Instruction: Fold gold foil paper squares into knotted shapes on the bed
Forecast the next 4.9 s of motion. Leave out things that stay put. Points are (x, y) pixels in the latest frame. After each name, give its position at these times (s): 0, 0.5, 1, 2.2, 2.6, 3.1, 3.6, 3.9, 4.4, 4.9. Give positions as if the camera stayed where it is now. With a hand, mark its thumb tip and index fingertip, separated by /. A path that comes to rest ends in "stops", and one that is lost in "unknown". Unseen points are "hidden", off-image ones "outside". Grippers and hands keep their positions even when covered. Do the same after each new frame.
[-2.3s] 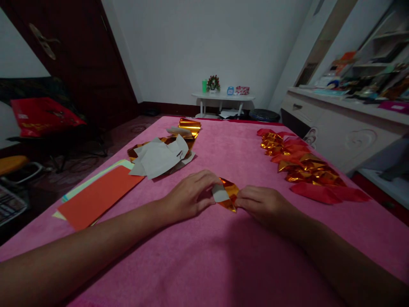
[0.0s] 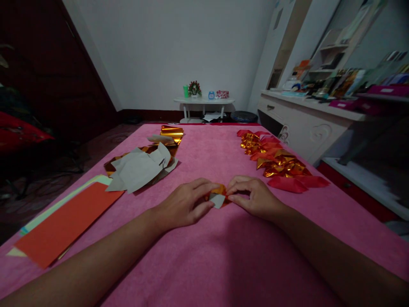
folded gold foil paper knot: (218, 195) (217, 195) (217, 194) (216, 187) (215, 181) (214, 178) (218, 172) (216, 172) stops
left hand: (212, 205)/(222, 192) (207, 205)/(214, 202) (204, 197)/(215, 196) (213, 187)/(207, 181) (213, 182)/(209, 183) (209, 172)/(204, 181) (203, 168)/(205, 163) (211, 177)/(211, 168) (209, 176)/(210, 177) (213, 181)/(211, 173)
right hand: (231, 197)/(227, 199) (230, 196)/(228, 197) (231, 201)/(228, 201) (226, 186)/(229, 185) (219, 180)/(222, 183) (222, 174)/(223, 181) (232, 169)/(232, 165) (229, 170)/(229, 166) (223, 174)/(223, 172) (225, 172)/(224, 172)

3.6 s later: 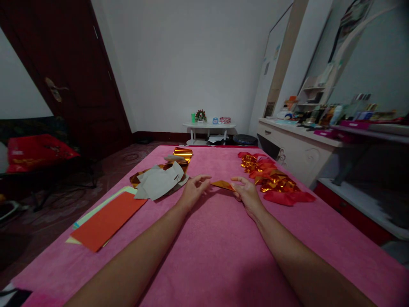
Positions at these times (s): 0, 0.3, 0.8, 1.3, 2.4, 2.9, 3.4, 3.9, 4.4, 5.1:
left hand: (210, 181)/(211, 178) (216, 189)/(217, 182) (215, 188)/(215, 189) (218, 192)/(216, 186) (215, 189)/(216, 192) (214, 185)/(206, 192) (217, 186)/(210, 192) (215, 183)/(210, 191) (214, 181)/(211, 189) (211, 178)/(210, 189)
right hand: (232, 182)/(233, 180) (230, 183)/(230, 181) (226, 187)/(225, 186) (227, 185)/(226, 186) (223, 190)/(222, 189) (228, 188)/(225, 191) (226, 184)/(227, 191) stops

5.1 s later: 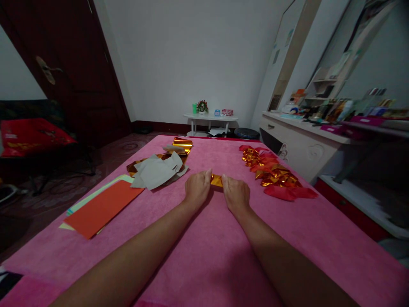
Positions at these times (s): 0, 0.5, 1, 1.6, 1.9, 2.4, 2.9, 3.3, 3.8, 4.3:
folded gold foil paper knot: (217, 180) (215, 181) (216, 181) (218, 177) (218, 178) (220, 174) (223, 169) (228, 175) (236, 144) (232, 143)
left hand: (211, 170)/(210, 181) (210, 171)/(210, 182) (211, 172)/(211, 183) (209, 170)/(211, 181) (210, 172)/(212, 180) (208, 169)/(209, 182) (212, 174)/(215, 177) (215, 175)/(214, 184) (220, 186)/(219, 192) (221, 186)/(221, 191)
right hand: (225, 176)/(225, 184) (222, 178)/(221, 186) (224, 176)/(222, 187) (228, 174)/(223, 182) (229, 174)/(225, 182) (232, 173)/(227, 181) (236, 173)/(236, 166) (242, 176)/(238, 174) (249, 146)/(246, 147) (241, 141)/(241, 142)

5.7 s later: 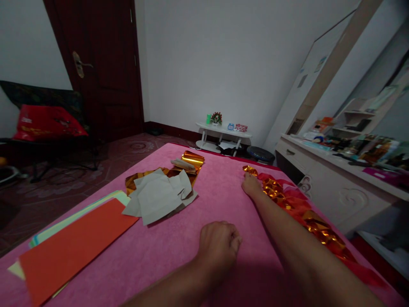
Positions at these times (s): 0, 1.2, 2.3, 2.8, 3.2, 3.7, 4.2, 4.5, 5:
gold foil square with gray backing: (158, 198) (205, 214) (230, 218) (230, 218) (233, 221) (232, 221) (231, 221) (233, 223) (235, 224)
left hand: (238, 239)/(237, 243) (258, 256)/(265, 227) (226, 226)/(216, 197) (224, 213)/(219, 210) (237, 232)/(231, 212) (229, 216)/(225, 215) (226, 214)/(223, 204) (226, 213)/(223, 212) (231, 223)/(229, 213)
right hand: (247, 181)/(245, 177) (244, 231)/(238, 227) (242, 226)/(248, 209) (250, 219)/(250, 207) (251, 220)/(253, 208) (250, 222)/(252, 209) (250, 221)/(248, 221) stops

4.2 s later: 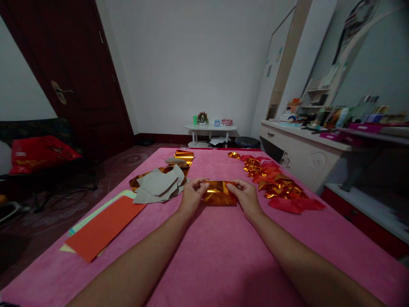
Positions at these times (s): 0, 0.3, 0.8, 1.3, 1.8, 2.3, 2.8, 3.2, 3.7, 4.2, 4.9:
gold foil square with gray backing: (220, 193) (221, 194) (222, 194) (222, 195) (223, 194) (222, 194) (223, 194) (223, 195) (221, 202) stops
left hand: (210, 184)/(209, 180) (210, 184)/(209, 185) (214, 189)/(214, 184) (214, 190)/(215, 185) (212, 186)/(213, 188) (210, 184)/(210, 185) (210, 183)/(209, 187) (210, 184)/(208, 186) (206, 194)/(208, 190) (207, 196)/(212, 196) (206, 196)/(210, 196)
right hand: (227, 184)/(228, 186) (229, 184)/(229, 186) (229, 183)/(229, 185) (228, 184)/(228, 186) (230, 182)/(229, 184) (230, 182)/(229, 185) (230, 182)/(230, 185) (231, 182)/(231, 186) (227, 191)/(230, 197) stops

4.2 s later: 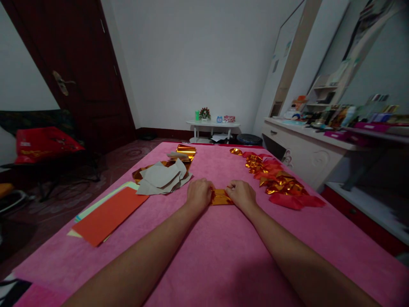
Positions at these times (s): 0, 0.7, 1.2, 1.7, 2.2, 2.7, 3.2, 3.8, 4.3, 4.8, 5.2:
left hand: (209, 189)/(213, 190) (208, 190)/(211, 190) (207, 191)/(211, 190) (207, 191)/(210, 190) (208, 190)/(209, 190) (207, 186)/(208, 186) (220, 186)/(215, 190) (211, 190)/(213, 189) (219, 198)/(217, 195) (214, 197)/(216, 194) (221, 193)/(217, 192)
right hand: (229, 189)/(229, 191) (228, 189)/(230, 191) (233, 188)/(227, 186) (229, 191)/(229, 193) (236, 193)/(234, 194) (237, 193)/(234, 194) (237, 192)/(234, 194) (236, 193)/(234, 194) (232, 189)/(228, 188) (199, 202)/(212, 182) (227, 204)/(228, 189)

